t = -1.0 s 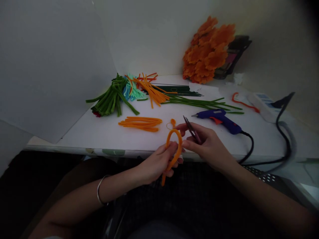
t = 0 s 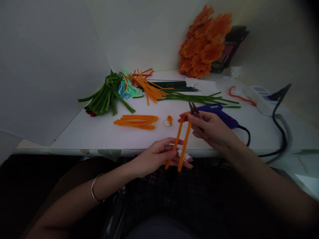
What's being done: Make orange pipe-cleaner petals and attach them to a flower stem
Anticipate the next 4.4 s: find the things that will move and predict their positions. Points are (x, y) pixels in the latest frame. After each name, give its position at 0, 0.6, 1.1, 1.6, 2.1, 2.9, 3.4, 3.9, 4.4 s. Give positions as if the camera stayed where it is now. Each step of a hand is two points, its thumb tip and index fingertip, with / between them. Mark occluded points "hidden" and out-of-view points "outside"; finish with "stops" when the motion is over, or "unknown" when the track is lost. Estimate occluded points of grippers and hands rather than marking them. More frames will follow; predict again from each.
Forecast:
small thread snips: (194, 112) (195, 113) (198, 114) (198, 124) (195, 128) (235, 109) (274, 90) (245, 102) (201, 123)
long orange pipe cleaner: (181, 139) (178, 141) (180, 139) (177, 150) (175, 148) (200, 137) (218, 129) (206, 127) (177, 152)
left hand: (182, 151)/(187, 145) (180, 148)/(187, 142) (181, 148)/(187, 150) (183, 149)/(188, 155) (181, 147)/(178, 159) unknown
right hand: (186, 114)/(182, 118) (182, 118)/(181, 118) (182, 122)/(184, 120) (179, 139)/(182, 134) (180, 141)/(179, 138) unknown

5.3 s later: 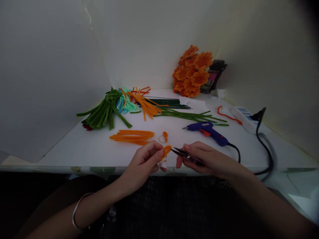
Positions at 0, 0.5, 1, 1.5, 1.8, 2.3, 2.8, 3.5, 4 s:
small thread snips: (185, 155) (184, 157) (180, 161) (180, 169) (180, 170) (181, 170) (180, 169) (185, 142) (180, 156)
long orange pipe cleaner: (164, 153) (169, 159) (169, 163) (168, 168) (169, 171) (168, 171) (164, 169) (152, 147) (166, 161)
left hand: (167, 150)/(163, 156) (172, 156)/(170, 162) (170, 160)/(168, 168) (169, 167)/(169, 173) (169, 170)/(170, 178) (170, 169)/(170, 177) (168, 164)/(166, 173) (148, 139)/(144, 147) (169, 161)/(166, 169)
right hand: (180, 144)/(179, 167) (178, 148)/(178, 172) (177, 152)/(180, 176) (176, 157)/(180, 184) (178, 158)/(183, 186) (178, 158)/(185, 185) (181, 161)/(184, 183) (191, 135)/(192, 156) (168, 161)/(172, 163)

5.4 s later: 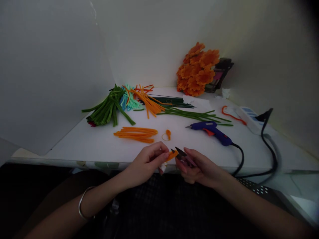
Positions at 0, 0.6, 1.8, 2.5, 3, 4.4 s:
small thread snips: (183, 156) (183, 165) (185, 171) (186, 184) (197, 156) (197, 132)
long orange pipe cleaner: (170, 157) (174, 165) (174, 169) (170, 178) hidden hidden
left hand: (172, 153)/(169, 159) (176, 163)/(172, 171) (177, 163)/(168, 170) (178, 169)/(166, 178) unknown
right hand: (182, 149)/(184, 172) (184, 155)/(182, 180) (186, 163)/(190, 188) (184, 173)/(189, 197) (193, 157)/(194, 178) (194, 135)/(200, 140)

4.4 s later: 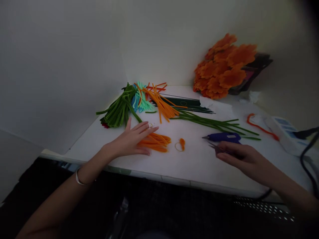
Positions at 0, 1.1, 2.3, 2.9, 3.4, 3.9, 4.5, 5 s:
short orange pipe cleaner: hidden hidden (168, 131) (194, 184) (180, 170) (177, 181) (186, 183) (188, 183)
left hand: (151, 153)/(158, 129) (155, 130)/(157, 122) (157, 133)/(157, 135) (193, 172)/(183, 191) (180, 170)/(173, 189) (180, 188)/(172, 205) (182, 178)/(190, 197) (185, 188)/(187, 202)
right hand: (214, 153)/(220, 158) (216, 150)/(215, 146) (185, 130)/(181, 130) (207, 173)/(206, 172) (179, 167)/(180, 164) (176, 179)/(177, 180) (185, 172)/(184, 173) (190, 176)/(188, 177)

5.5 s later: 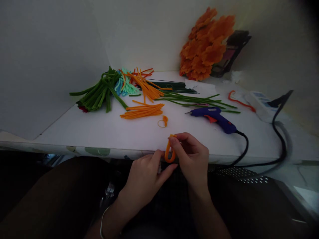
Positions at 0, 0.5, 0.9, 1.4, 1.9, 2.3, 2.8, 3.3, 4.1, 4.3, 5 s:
short orange pipe cleaner: (169, 150) (174, 149) (177, 147) (177, 147) (169, 156) (170, 155) (174, 157) (177, 155) (175, 153) (174, 155) (171, 164)
left hand: (175, 163)/(165, 162) (174, 160)/(173, 165) (176, 159)/(175, 163) (172, 156)/(174, 165) (167, 156)/(165, 169) (168, 151)/(169, 159) (168, 155)/(170, 157) (162, 150)/(164, 141) (167, 155)/(172, 159) (169, 156)/(175, 160) (170, 159)/(174, 168)
right hand: (171, 137)/(172, 140) (178, 137)/(179, 141) (181, 137)/(182, 141) (185, 140)/(185, 141) (176, 167)/(175, 161) (175, 162)/(173, 155) (171, 159)/(172, 157) (178, 157)/(179, 156) (176, 157)/(177, 155) (178, 153)/(177, 150) (179, 163)/(173, 163)

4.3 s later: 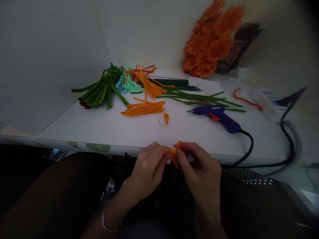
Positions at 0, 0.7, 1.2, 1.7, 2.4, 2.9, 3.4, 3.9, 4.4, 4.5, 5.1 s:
short orange pipe cleaner: (174, 153) (171, 162) (172, 156) (170, 157) (171, 155) (170, 155) (169, 159) (171, 162) (170, 165) (170, 165) (167, 152)
left hand: (169, 154)/(175, 158) (170, 157)/(173, 166) (169, 154)/(170, 162) (168, 155)/(170, 161) (168, 158)/(169, 164) (165, 154)/(174, 157) (170, 162)/(173, 157) (173, 160)/(168, 162) (175, 166)/(168, 170) (174, 166)/(168, 171) (171, 151)/(174, 158)
right hand: (178, 152)/(177, 149) (178, 161)/(172, 161) (169, 162)/(176, 152) (171, 156)/(172, 153) (174, 150)/(173, 152) (179, 143)/(178, 145) (180, 143)/(178, 147) (175, 152)/(175, 157) (172, 164)/(165, 151) (173, 165)/(169, 157) (174, 150)/(174, 150)

